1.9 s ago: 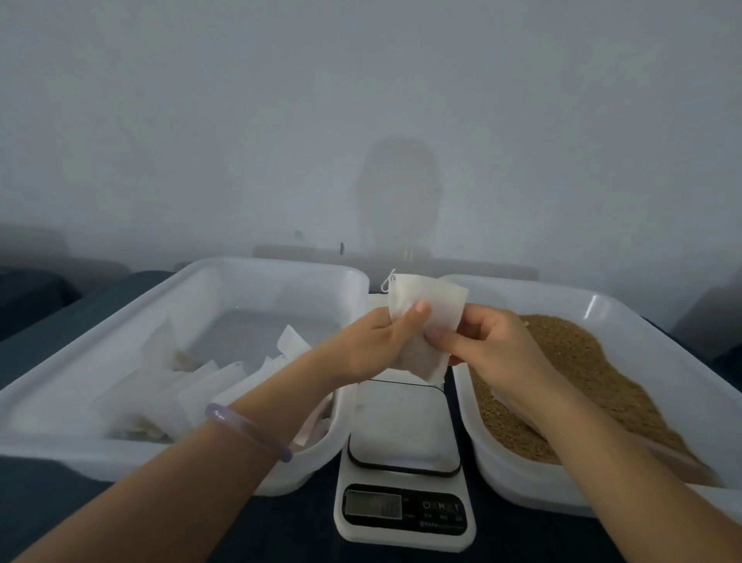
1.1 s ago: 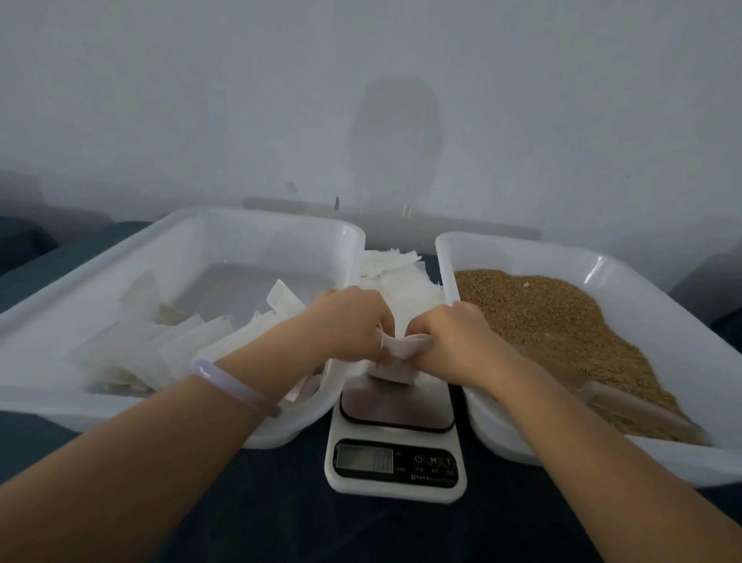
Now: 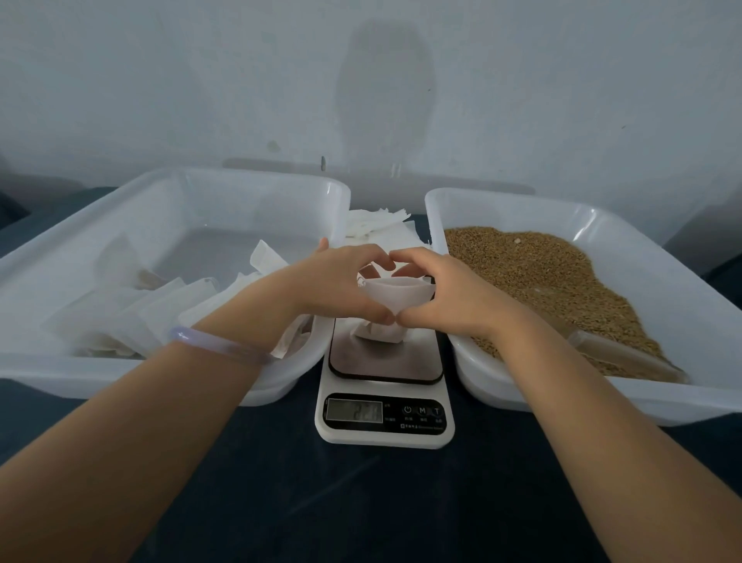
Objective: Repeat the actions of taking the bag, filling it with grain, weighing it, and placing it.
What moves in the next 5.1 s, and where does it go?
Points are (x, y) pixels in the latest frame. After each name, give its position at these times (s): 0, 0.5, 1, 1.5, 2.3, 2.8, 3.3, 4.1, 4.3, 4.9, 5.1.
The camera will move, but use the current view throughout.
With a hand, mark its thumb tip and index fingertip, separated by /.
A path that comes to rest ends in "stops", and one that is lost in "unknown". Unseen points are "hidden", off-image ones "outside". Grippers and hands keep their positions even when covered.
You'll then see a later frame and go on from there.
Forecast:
white drawstring filter bag: (390, 305) (390, 306) (392, 266) (288, 318) hidden hidden hidden hidden hidden hidden hidden
white drawstring filter bag: hidden hidden hidden hidden hidden hidden (384, 255) (407, 206) (393, 248) (390, 261) (395, 265)
left hand: (395, 316)/(396, 267) (394, 312)/(396, 271) (390, 274)/(361, 278) (284, 268)/(285, 271) (288, 251)/(291, 232) (357, 240)/(370, 235) (357, 236)/(370, 231) (383, 207)/(389, 208) (384, 221)/(360, 240) (397, 274)/(380, 248) (400, 288)/(392, 247)
right hand: (394, 315)/(384, 250) (402, 310)/(386, 255) (405, 252)/(404, 238) (412, 246)/(408, 238) (393, 258)/(388, 241) (381, 294)/(382, 292) (404, 233)/(395, 225) (417, 215)/(413, 209) (429, 216)/(438, 181) (403, 233)/(413, 248) (387, 255)/(383, 259)

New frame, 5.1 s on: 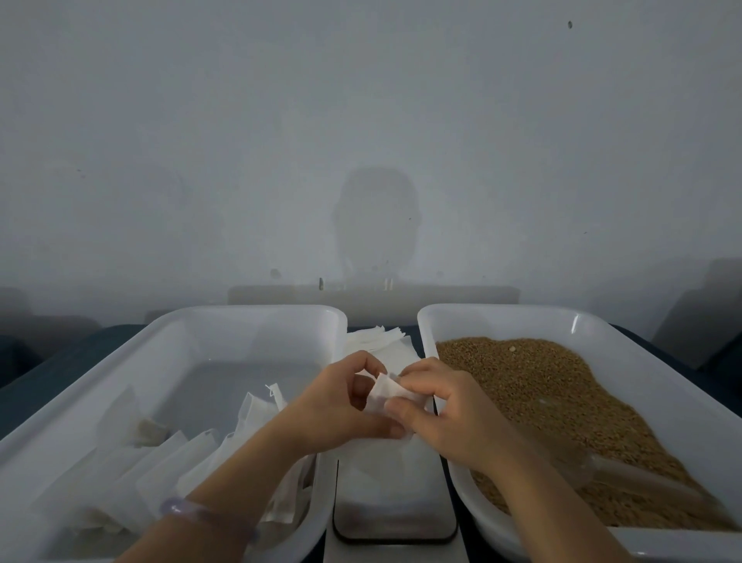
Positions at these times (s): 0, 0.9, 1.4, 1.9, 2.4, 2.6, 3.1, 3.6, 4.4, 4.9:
white drawstring filter bag: (392, 409) (372, 432) (386, 441) (381, 426) (385, 440) (383, 435) (406, 411) (484, 389) (513, 421) (513, 422)
clear plastic scoop: (576, 464) (576, 464) (576, 464) (557, 458) (518, 436) (525, 455) (575, 448) (604, 377) (595, 363) (587, 355)
left hand: (399, 433)/(387, 388) (412, 391)/(432, 391) (423, 383)/(428, 411) (403, 424)/(402, 419) (407, 437)/(406, 432) (406, 433)/(405, 425) (443, 439)/(420, 397) (530, 416)/(485, 369) (562, 425)/(508, 380) (542, 416)/(505, 390)
right hand: (383, 401)/(380, 404) (387, 394)/(376, 416) (405, 420)/(393, 442) (610, 498)/(601, 470) (563, 455)/(548, 430) (576, 479)/(555, 446) (627, 462)/(604, 437) (672, 387)/(639, 360) (647, 332)/(613, 311) (647, 320)/(608, 295)

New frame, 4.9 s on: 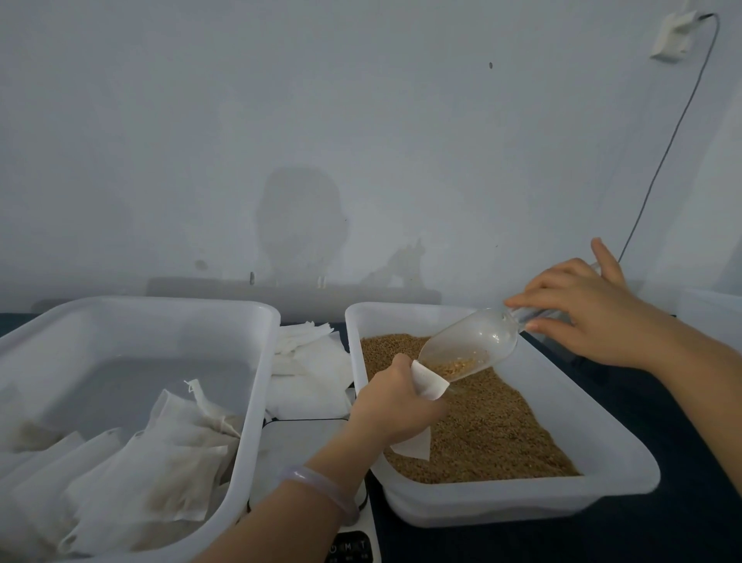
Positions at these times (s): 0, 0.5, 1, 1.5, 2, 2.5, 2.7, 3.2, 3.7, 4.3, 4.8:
white drawstring filter bag: (421, 403) (417, 388) (413, 386) (419, 395) (419, 398) (418, 387) (411, 382) (321, 371) (329, 350) (302, 431) (302, 431)
clear plastic scoop: (478, 342) (484, 370) (477, 412) (483, 341) (477, 344) (474, 433) (486, 442) stops
left hand: (444, 397)/(416, 376) (432, 384)/(407, 360) (427, 384)/(406, 359) (447, 391)/(412, 362) (446, 392)/(412, 362) (430, 367)/(421, 374) (417, 340)/(422, 333) (343, 354)/(350, 344) (329, 381)/(328, 359) (302, 417)/(298, 408) (237, 368)/(267, 351)
right hand: (524, 315)/(498, 294) (524, 358)/(510, 339) (512, 407)/(501, 387) (533, 324)/(516, 308) (526, 328)/(506, 311) (504, 437)/(501, 425) (456, 376)/(450, 360) (327, 372)/(322, 359) (310, 392)/(296, 376) (311, 429)/(314, 399) (302, 394)/(291, 396)

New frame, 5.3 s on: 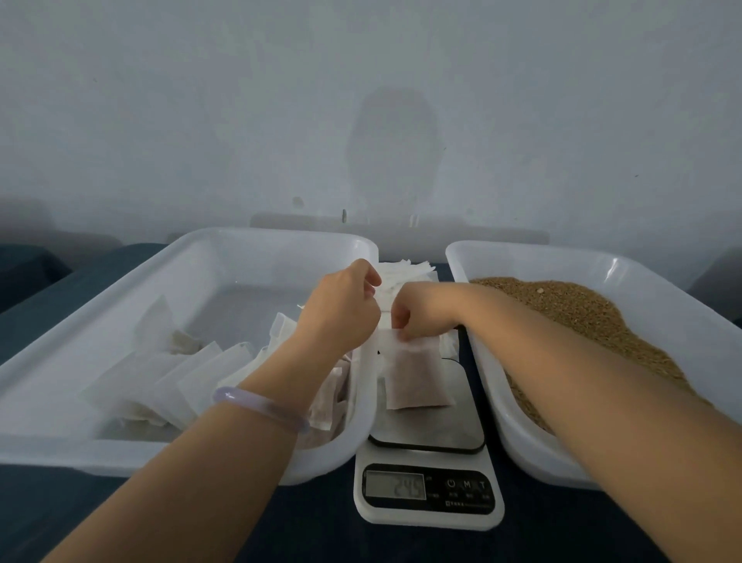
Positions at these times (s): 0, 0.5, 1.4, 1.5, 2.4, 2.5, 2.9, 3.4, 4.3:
white drawstring filter bag: (414, 370) (427, 358) (419, 374) (418, 376) (424, 370) (423, 370) (422, 370) (425, 338) (323, 397)
left hand: (358, 286)/(375, 278) (423, 338)/(408, 342) (422, 352)/(399, 355) (420, 352)/(400, 356) (435, 342)/(416, 349) (431, 341)/(413, 348) (419, 340)/(409, 350) (437, 344)/(403, 345) (304, 333)/(278, 332)
right hand: (402, 332)/(396, 339) (414, 359)/(418, 344) (415, 379)/(429, 375) (415, 379)/(427, 376) (414, 364)/(413, 337) (415, 363)/(414, 337) (415, 362)/(416, 338) (419, 327)/(429, 325) (424, 319)/(426, 325)

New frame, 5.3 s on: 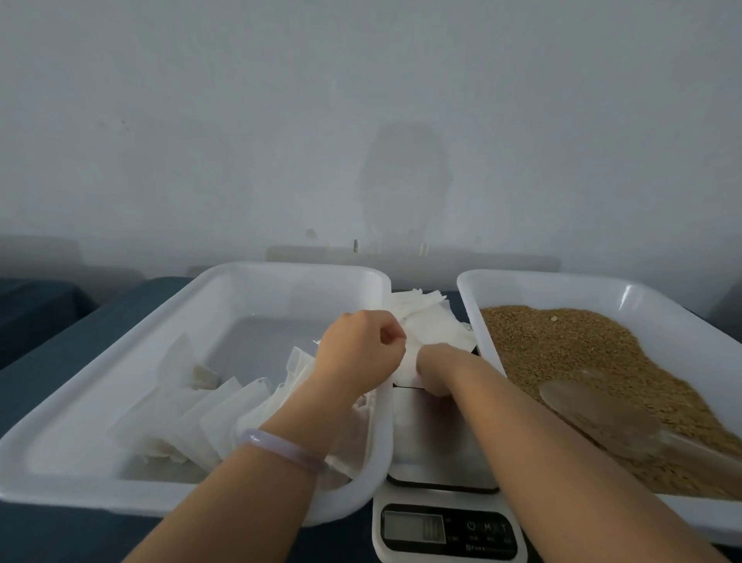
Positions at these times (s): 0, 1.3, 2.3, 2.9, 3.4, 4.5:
white drawstring filter bag: (427, 348) (439, 326) (429, 311) (430, 320) (441, 333) (436, 326)
left hand: (393, 336)/(402, 341) (408, 307)/(404, 328) (390, 288)/(400, 315) (437, 308)/(419, 277) (425, 325)/(417, 351) (394, 313)/(397, 303)
right hand: (429, 376)/(425, 368) (445, 350)/(441, 320) (463, 329)/(459, 303) (464, 324)/(445, 310) (449, 332)/(467, 320) (459, 350)/(454, 318)

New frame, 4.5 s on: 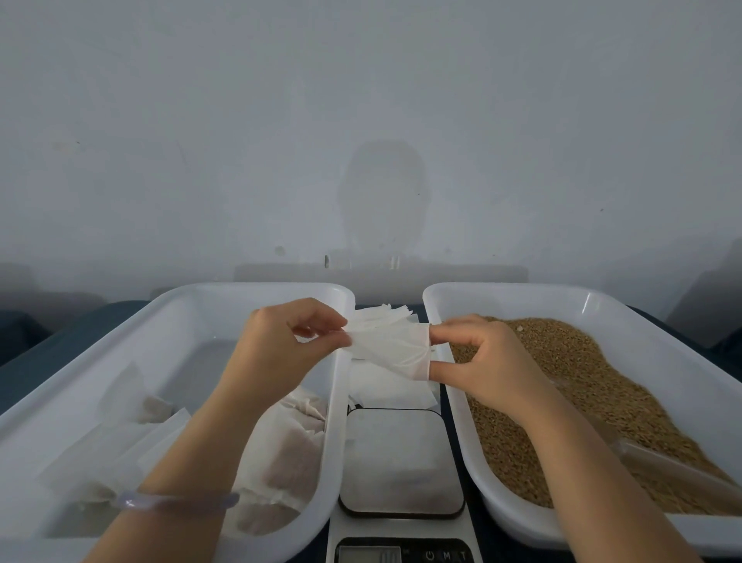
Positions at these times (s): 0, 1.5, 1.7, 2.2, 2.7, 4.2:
white drawstring filter bag: (388, 346) (398, 367) (397, 367) (395, 371) (401, 366) (513, 356)
clear plastic scoop: (609, 441) (541, 353) (513, 336) (501, 369) (536, 400) (637, 344)
left hand: (346, 334)/(346, 325) (440, 403)/(416, 371) (439, 404)/(414, 375) (437, 397)/(417, 374) (439, 400)/(421, 363) (554, 382)/(508, 360)
right hand: (412, 370)/(406, 337) (576, 389)/(554, 366) (555, 356)/(534, 343) (545, 383)/(519, 362) (579, 422)/(572, 402) (706, 347)/(676, 310)

